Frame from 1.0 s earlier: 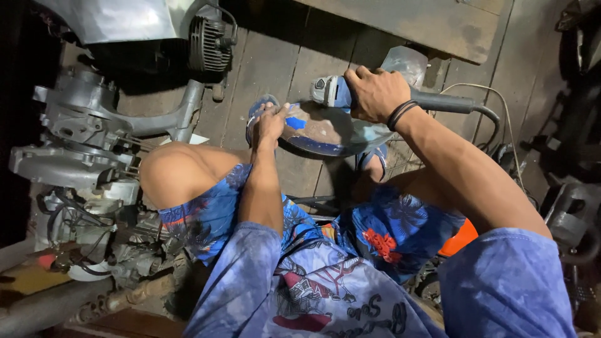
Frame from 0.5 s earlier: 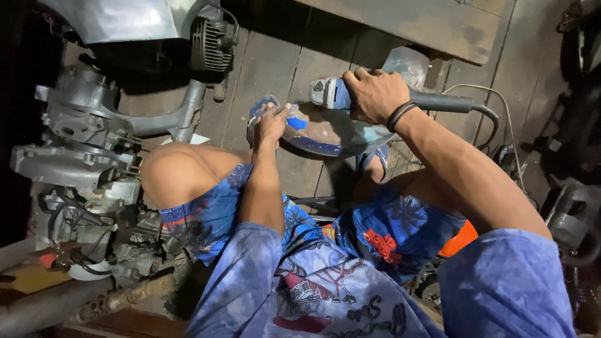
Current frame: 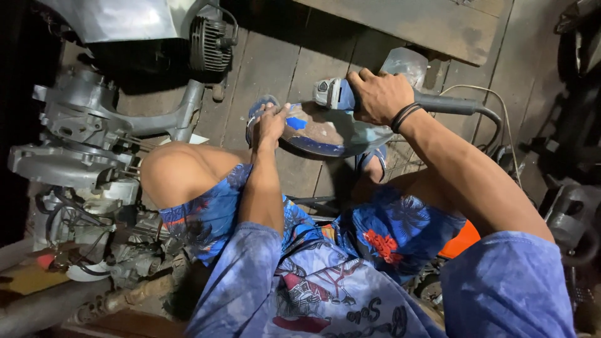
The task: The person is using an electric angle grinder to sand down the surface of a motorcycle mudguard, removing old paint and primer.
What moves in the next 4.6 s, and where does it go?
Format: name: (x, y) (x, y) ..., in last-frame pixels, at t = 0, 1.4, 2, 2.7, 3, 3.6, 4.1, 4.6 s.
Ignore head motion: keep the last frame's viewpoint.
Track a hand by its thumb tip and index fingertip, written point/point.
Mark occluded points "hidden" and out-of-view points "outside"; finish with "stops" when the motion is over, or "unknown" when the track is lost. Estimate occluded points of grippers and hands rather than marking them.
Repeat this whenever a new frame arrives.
blue and grey angle grinder: (383, 98) (383, 101) (381, 101) (382, 101) (383, 101) (384, 101) (386, 99) (400, 98)
right hand: (360, 114)/(360, 84) (360, 116)/(360, 89) (357, 118)/(357, 88) (358, 118)/(358, 88) (358, 118)/(359, 88) (360, 118)/(360, 88) (362, 117)/(362, 88) (373, 114)/(376, 81)

